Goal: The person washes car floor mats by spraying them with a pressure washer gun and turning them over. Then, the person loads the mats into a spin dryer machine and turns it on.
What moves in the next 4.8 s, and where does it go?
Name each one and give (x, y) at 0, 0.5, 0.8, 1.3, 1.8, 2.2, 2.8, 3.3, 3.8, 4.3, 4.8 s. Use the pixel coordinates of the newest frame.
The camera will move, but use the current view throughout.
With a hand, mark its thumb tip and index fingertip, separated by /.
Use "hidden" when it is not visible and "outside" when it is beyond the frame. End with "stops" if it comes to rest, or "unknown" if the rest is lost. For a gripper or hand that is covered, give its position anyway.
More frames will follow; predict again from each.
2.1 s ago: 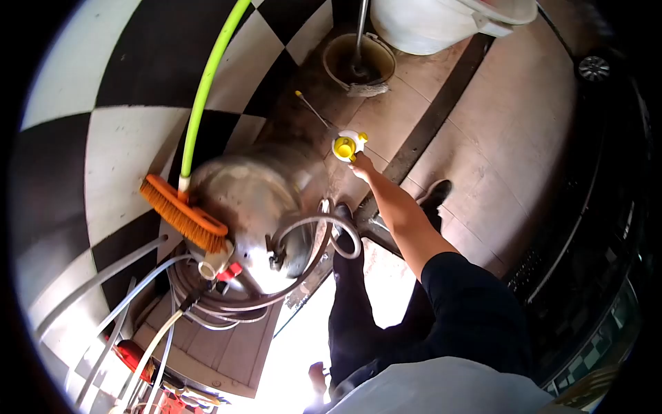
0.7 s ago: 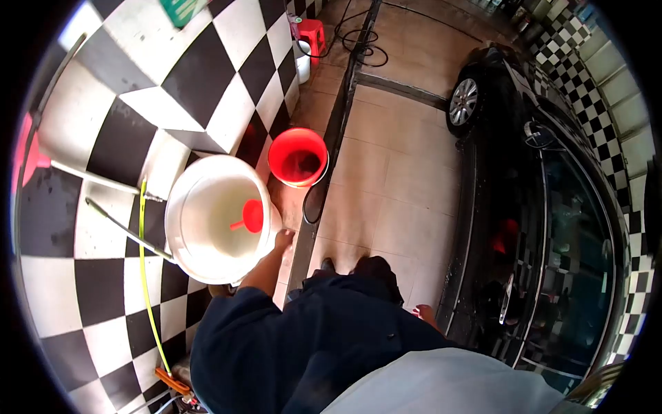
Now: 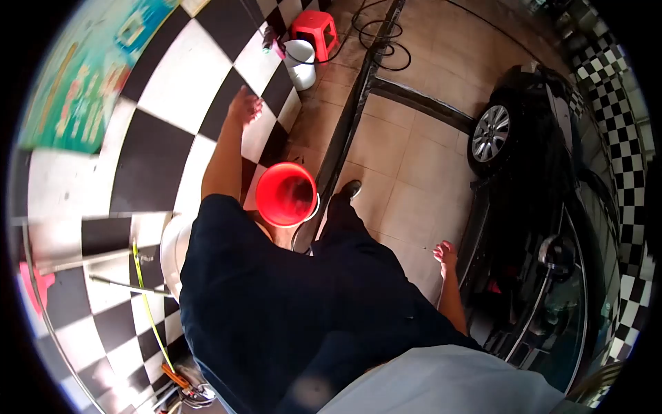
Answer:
maroon pressure washer gun: (272, 40) (278, 39) (374, 35) (494, 249) (388, 394) outside outside outside outside outside outside
black pressure hose: (381, 41) (381, 41) (381, 41) (505, 115) (465, 249) hidden hidden hidden hidden outside outside
left hand: (244, 87)/(256, 97) (277, 30)/(285, 32) (384, 28)/(389, 34) (475, 302)/(473, 299) (384, 351)/(400, 347) outside outside outside outside outside outside
right hand: (440, 243)/(441, 241) (430, 241)/(430, 241) (420, 169)/(429, 165) (477, 239)/(474, 238) (396, 409)/(390, 407) outside outside outside outside outside outside

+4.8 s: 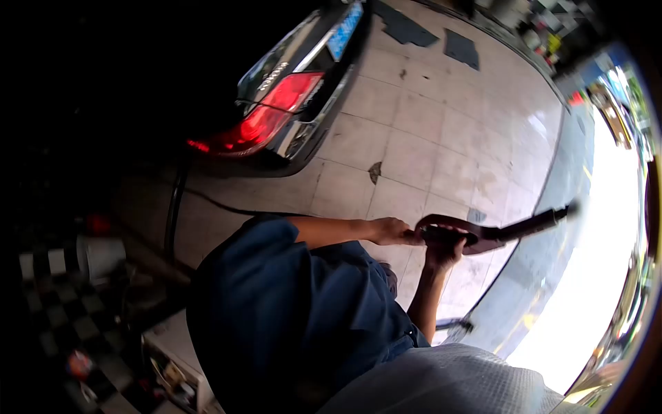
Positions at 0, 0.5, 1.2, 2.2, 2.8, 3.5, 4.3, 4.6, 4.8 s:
maroon pressure washer gun: (478, 237) (584, 149) (602, 120) (577, 239) (578, 111) (557, 82) (533, 47) (525, 33) (517, 25)
black pressure hose: (233, 210) (418, 218) (512, 175) (607, 257) (600, 193) (593, 145) (583, 100) (577, 91) (572, 89)
left hand: (420, 247)/(401, 244) (415, 226)/(404, 224) (508, 182)/(503, 183) (612, 264)/(614, 268) (600, 197)/(601, 204) (584, 134)/(583, 139) (569, 91)/(570, 96) (563, 83)/(564, 88) (559, 81)/(560, 85)
right hand: (464, 245)/(458, 231) (578, 155)/(568, 148) (601, 127)/(595, 114) (579, 241)/(577, 242) (578, 114)/(577, 115) (560, 87)/(560, 87) (536, 49)/(536, 50) (527, 36)/(527, 39) (520, 29)/(520, 31)

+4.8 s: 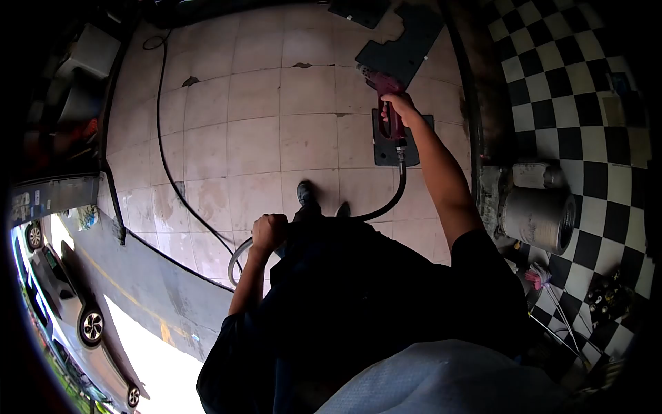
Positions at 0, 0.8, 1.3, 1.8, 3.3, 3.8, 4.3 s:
maroon pressure washer gun: (387, 89) (384, 57) (443, 73) (417, 76) (409, 81) (403, 65) (418, 76)
black pressure hose: (244, 244) (234, 196) (262, 126) (231, 104) (268, 75) (275, 82) (268, 83)
left hand: (296, 228)/(282, 228) (284, 185)/(268, 189) (315, 135)/(297, 138) (275, 119)/(261, 118) (307, 100)/(293, 97) (320, 104)/(304, 103) (317, 103)/(300, 101)
right hand: (379, 98)/(381, 104) (379, 62)/(378, 65) (436, 73)/(436, 76) (409, 76)/(410, 79) (401, 84)/(402, 88) (400, 68)/(403, 70) (407, 80)/(410, 85)

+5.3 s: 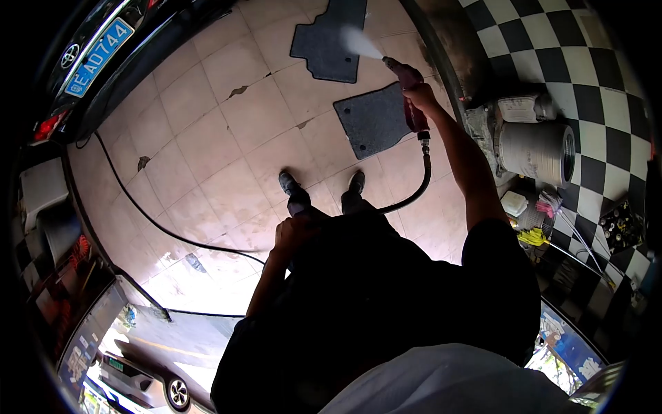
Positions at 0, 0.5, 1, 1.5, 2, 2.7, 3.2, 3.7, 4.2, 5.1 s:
maroon pressure washer gun: (410, 81) (413, 77) (434, 59) (460, 69) (487, 56) (448, 2) outside outside outside outside
black pressure hose: (248, 257) (299, 261) (329, 235) (386, 210) (447, 171) (439, 87) (432, 44) (440, 29) (444, 33) (452, 36)
left hand: (318, 230)/(309, 224) (333, 244)/(327, 252) (368, 191)/(360, 199) (415, 180)/(408, 185) (462, 154)/(457, 159) (451, 76)/(450, 78) (444, 37)/(442, 37) (447, 22)/(445, 23) (456, 30)/(455, 31) (461, 33)/(461, 33)
right hand: (404, 91)/(407, 95) (415, 87)/(417, 88) (439, 73)/(437, 66) (464, 81)/(459, 73) (490, 66)/(487, 61) (458, 9)/(453, 4) outside outside outside (452, 0)/outside

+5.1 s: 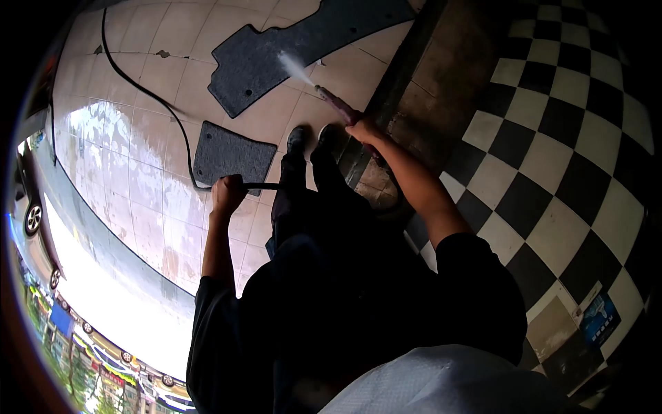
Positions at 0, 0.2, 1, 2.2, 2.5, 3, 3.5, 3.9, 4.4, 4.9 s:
maroon pressure washer gun: (345, 112) (341, 113) (345, 99) (266, 130) (267, 129) (287, 112) (336, 98) (382, 77) (409, 94) (421, 96)
black pressure hose: (199, 187) (203, 196) (202, 208) (191, 222) (191, 219) (190, 212) (197, 203) (198, 190) stops
left hand: (243, 186)/(239, 186) (248, 193)/(244, 194) (242, 202)/(237, 205) (222, 217)/(219, 219) (225, 214)/(221, 216) (227, 206)/(222, 208) (241, 197)/(234, 199) (247, 185)/(239, 186) stops
right hand: (346, 127)/(351, 117) (347, 128)/(349, 119) (346, 117)/(356, 123) (280, 141)/(277, 127) (281, 141)/(277, 128) (299, 124)/(299, 112) (340, 118)/(345, 105) (380, 93)/(389, 98) (399, 108)/(405, 110) (409, 111)/(414, 114)

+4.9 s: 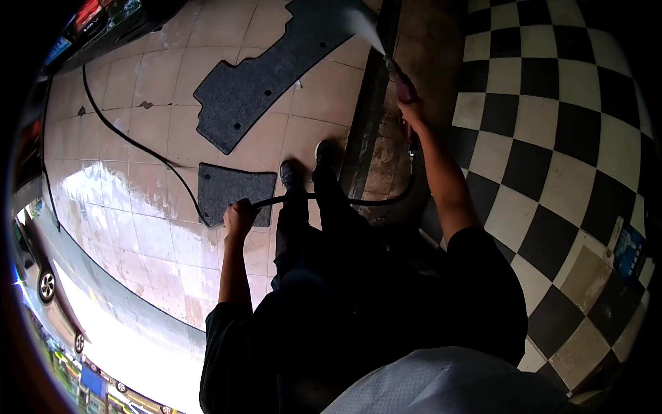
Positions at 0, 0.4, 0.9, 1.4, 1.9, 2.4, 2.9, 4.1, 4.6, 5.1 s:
maroon pressure washer gun: (403, 87) (373, 108) (286, 156) (342, 103) (359, 91) (223, 179) (249, 194) (259, 213) (207, 204) hidden
black pressure hose: (209, 225) (213, 226) (219, 243) (233, 255) (202, 253) (161, 254) (170, 201) stops
long notched dark floor mat: (277, 68) (277, 68) (277, 68) (277, 68) (277, 68) (277, 68) (277, 68) (179, 112) (71, 146) hidden
left hand: (257, 208)/(249, 210) (258, 210)/(251, 212) (255, 230)/(247, 234) (272, 241)/(256, 243) (214, 234)/(212, 244) (146, 270)/(141, 273) (196, 164)/(198, 167) (90, 153)/(94, 148) unknown
right hand: (396, 104)/(401, 106) (372, 125)/(378, 130) (300, 165)/(294, 153) (346, 119)/(352, 118) (353, 106)/(357, 110) (218, 189)/(221, 192) (244, 203)/(246, 202) (250, 221)/(252, 222) (205, 214)/(209, 217) unknown

